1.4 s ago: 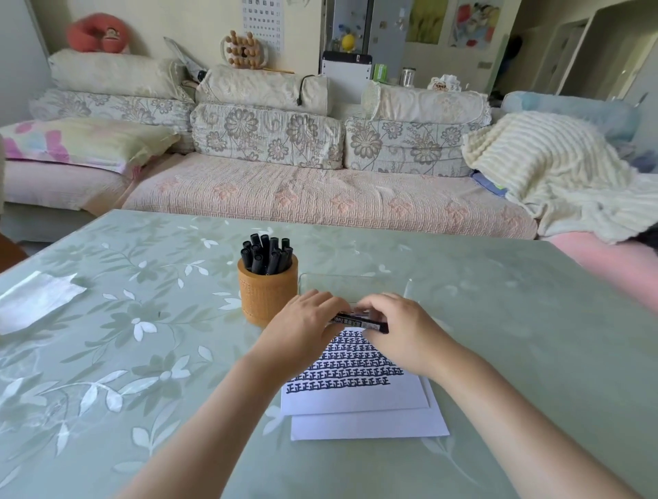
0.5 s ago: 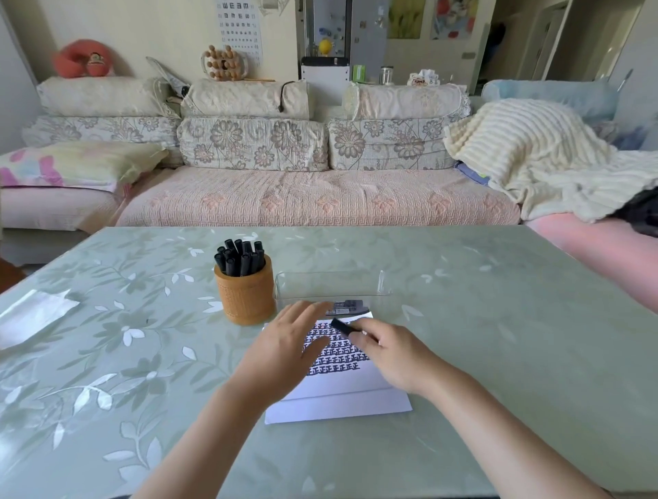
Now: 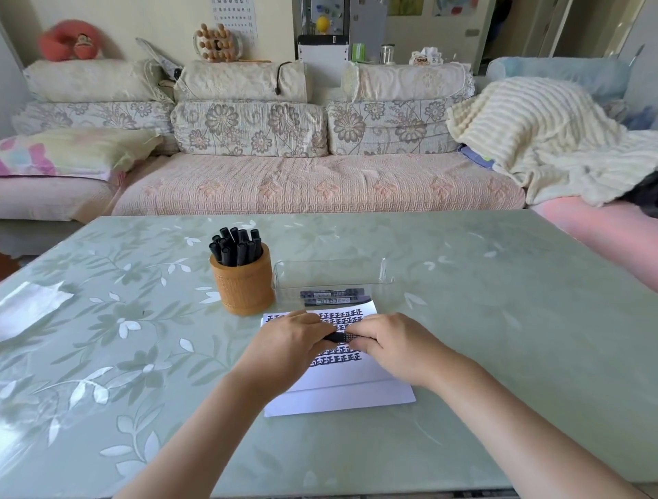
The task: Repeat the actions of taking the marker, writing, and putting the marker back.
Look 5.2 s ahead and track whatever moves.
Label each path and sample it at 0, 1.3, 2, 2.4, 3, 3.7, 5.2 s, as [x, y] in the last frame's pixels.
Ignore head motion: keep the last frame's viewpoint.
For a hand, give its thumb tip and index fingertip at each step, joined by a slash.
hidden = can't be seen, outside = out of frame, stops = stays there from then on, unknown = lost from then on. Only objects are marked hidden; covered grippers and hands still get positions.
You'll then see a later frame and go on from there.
black marker: [345, 337] [355, 321] [368, 335] [397, 323] [387, 340] [386, 346] [383, 328]
black marker cap: [331, 336] [240, 329] [238, 335] stops
left hand: [336, 337]/[329, 342] [247, 329]/[249, 319] [330, 358]/[335, 349] [348, 387]/[354, 381] [346, 387]/[347, 375] [346, 386]/[347, 374] [344, 385]/[349, 369]
right hand: [351, 339]/[362, 347] [362, 323]/[350, 309] [387, 331]/[347, 310] [379, 324]/[377, 321] [358, 345]/[371, 346] [361, 350]/[374, 349] [356, 333]/[358, 331]

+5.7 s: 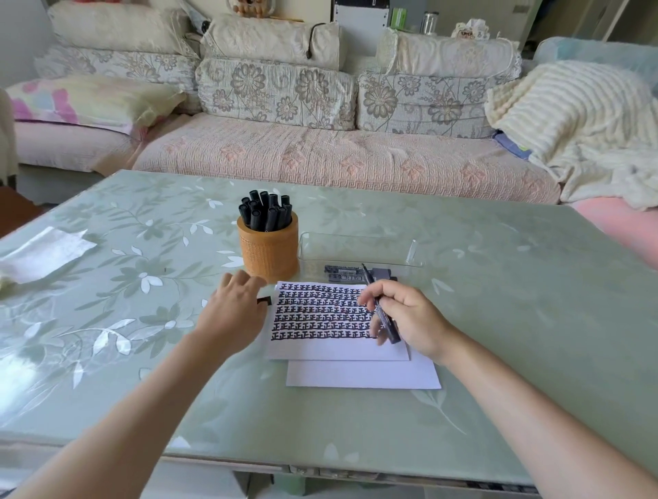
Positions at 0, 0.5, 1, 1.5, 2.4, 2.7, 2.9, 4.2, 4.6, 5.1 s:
black marker: [382, 309] [353, 296] [349, 302] [336, 303] [312, 262] [305, 187] [292, 195] [284, 204] hidden hidden
black marker cap: [264, 300] [289, 295] [301, 300] [310, 303] [291, 252] [310, 165] [292, 171] [277, 183] hidden hidden
left hand: [262, 297]/[265, 280] [289, 299]/[293, 292] [303, 303]/[309, 298] [311, 302]/[315, 305] [255, 251]/[262, 250] [255, 219]/[230, 192] [274, 216]/[243, 181] [269, 214]/[263, 167] [292, 208]/[290, 189] [278, 212]/[277, 189]
right hand: [385, 302]/[361, 304] [356, 304]/[349, 292] [353, 306]/[344, 296] [340, 309]/[335, 292] [315, 269]/[306, 260] [299, 187]/[306, 185] [285, 192]/[292, 192] [284, 208]/[280, 201] [328, 230]/[313, 232] [344, 247]/[360, 268]

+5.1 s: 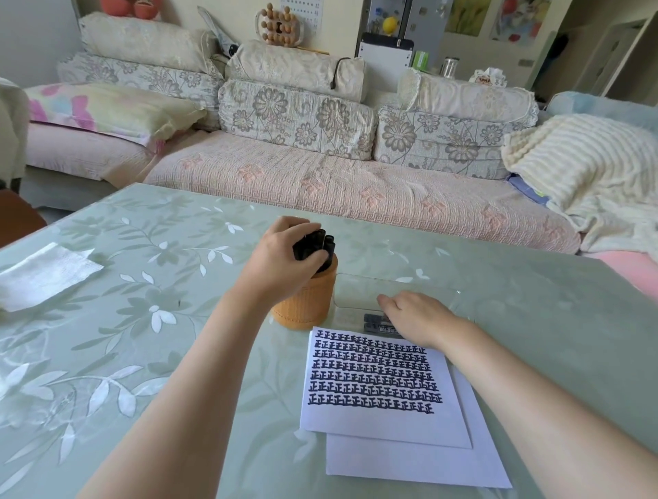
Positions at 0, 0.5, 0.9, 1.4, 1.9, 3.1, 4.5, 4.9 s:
black marker: [378, 319] [386, 293] [392, 319] [420, 343] [425, 349] [403, 370] [477, 367] [477, 386]
black marker cap: hidden hidden hidden [491, 350] [440, 348] [414, 380] [303, 359] [303, 359]
left hand: [320, 252]/[319, 224] [330, 243]/[329, 219] [382, 327]/[391, 307] [403, 360]/[406, 351] [414, 358]/[422, 328] [414, 380]/[386, 383] [434, 458]/[436, 437] [432, 465]/[435, 436]
right hand: [385, 294]/[403, 320] [376, 291]/[396, 290] [407, 331]/[393, 318] [445, 357]/[447, 348] [448, 353]/[432, 361] [427, 383]/[422, 381] [466, 362]/[465, 368] [456, 395]/[459, 394]

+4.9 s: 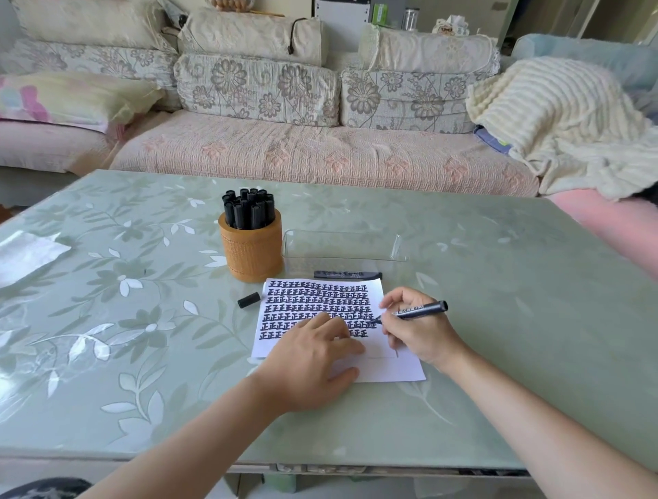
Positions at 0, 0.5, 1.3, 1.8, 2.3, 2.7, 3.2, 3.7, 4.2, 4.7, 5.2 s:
black marker: [411, 313] [411, 318] [408, 324] [409, 324] [409, 327] [407, 308] [368, 304] [348, 294] [343, 300] [333, 306] [305, 294]
black marker cap: [249, 300] [249, 300] [249, 300] [249, 300] [249, 300] [249, 300] [252, 297] [275, 290] [297, 300] [302, 304] [277, 289]
left hand: [358, 369]/[363, 349] [358, 367]/[365, 346] [357, 367]/[364, 346] [357, 367]/[364, 345] [358, 366]/[365, 345] [353, 360]/[365, 337] [254, 293]/[251, 280] [273, 295]/[280, 288] [296, 306]/[305, 299] [303, 304]/[309, 301] [286, 291]/[294, 287]
right hand: [385, 318]/[386, 316] [373, 322]/[391, 325] [382, 328]/[393, 329] [383, 329]/[393, 330] [382, 333]/[393, 332] [379, 310]/[380, 308] [371, 291]/[349, 292] [347, 301]/[341, 290] [344, 303]/[336, 295] [332, 313]/[329, 304] [316, 297]/[294, 286]

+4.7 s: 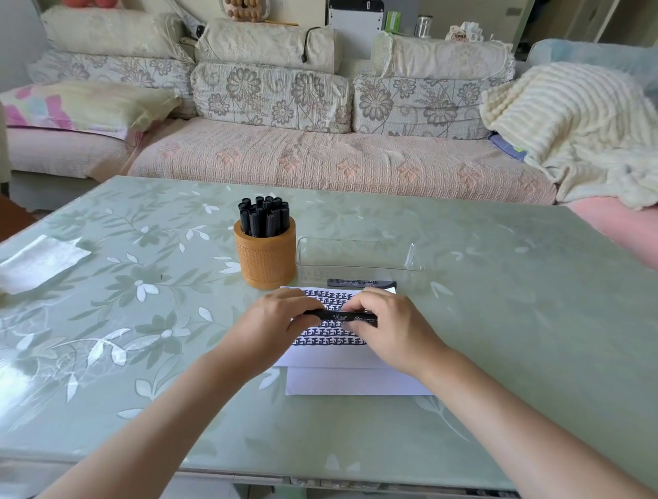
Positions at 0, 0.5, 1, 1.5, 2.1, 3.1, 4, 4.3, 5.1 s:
black marker: [347, 316] [320, 303] [311, 205] [292, 197] [279, 215] hidden hidden hidden hidden
black marker cap: [318, 314] [293, 298] [310, 175] [293, 174] hidden hidden hidden hidden hidden
black marker: [361, 284] [361, 284] [361, 284] [361, 284] [361, 284] [340, 268] [348, 277] [360, 285] [367, 309]
black marker cap: hidden hidden hidden hidden hidden hidden hidden [399, 288] [361, 305]
left hand: [318, 313]/[324, 310] [301, 300]/[309, 296] [262, 213]/[241, 178] [268, 222]/[264, 181] [264, 193]/[265, 175] [283, 200]/[289, 193] [335, 276]/[340, 268] [328, 288]/[335, 282] [362, 309]/[364, 302]
right hand: [347, 322]/[344, 314] [330, 306]/[309, 295] [311, 204]/[309, 198] [290, 201]/[291, 195] [285, 222]/[275, 192] [328, 252]/[351, 278] [358, 282]/[366, 267] [372, 295]/[373, 284] [373, 307]/[383, 325]

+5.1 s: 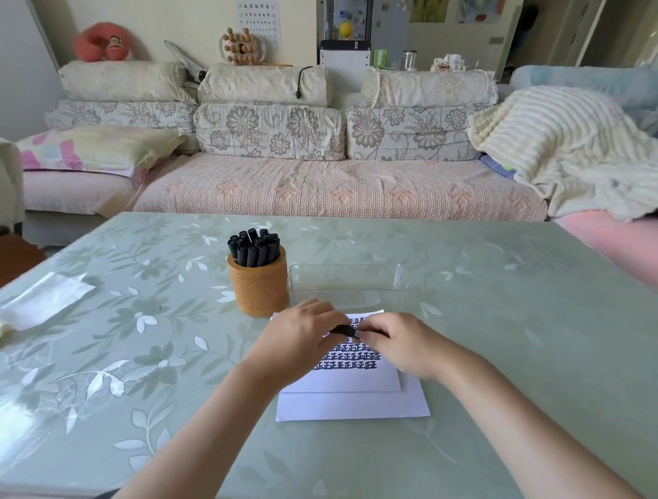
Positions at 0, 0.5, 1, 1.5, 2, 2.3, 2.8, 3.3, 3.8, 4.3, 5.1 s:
black marker: [357, 332] [350, 329] [368, 323] [371, 323] [394, 332] [414, 343] [411, 357] [409, 360] [410, 361] [411, 361] [376, 331]
black marker cap: [342, 329] [338, 330] [315, 329] [250, 335] [250, 329] [250, 329] [250, 329] [250, 329] [250, 329] [250, 329] hidden
left hand: [347, 333]/[349, 327] [341, 328]/[338, 333] [315, 328]/[311, 338] [258, 330]/[255, 328] [325, 357]/[328, 348] [367, 396]/[374, 381] [366, 396]/[371, 386] [365, 395]/[372, 384] [366, 394]/[372, 382] [366, 395]/[373, 382] [300, 333]/[304, 330]
right hand: [358, 330]/[369, 348] [361, 336]/[361, 334] [373, 327]/[364, 320] [377, 330]/[359, 312] [377, 335]/[377, 331] [396, 345]/[395, 342] [387, 358]/[402, 359] [389, 363]/[402, 362] [390, 364]/[402, 363] [389, 366]/[400, 366] [383, 331]/[353, 315]

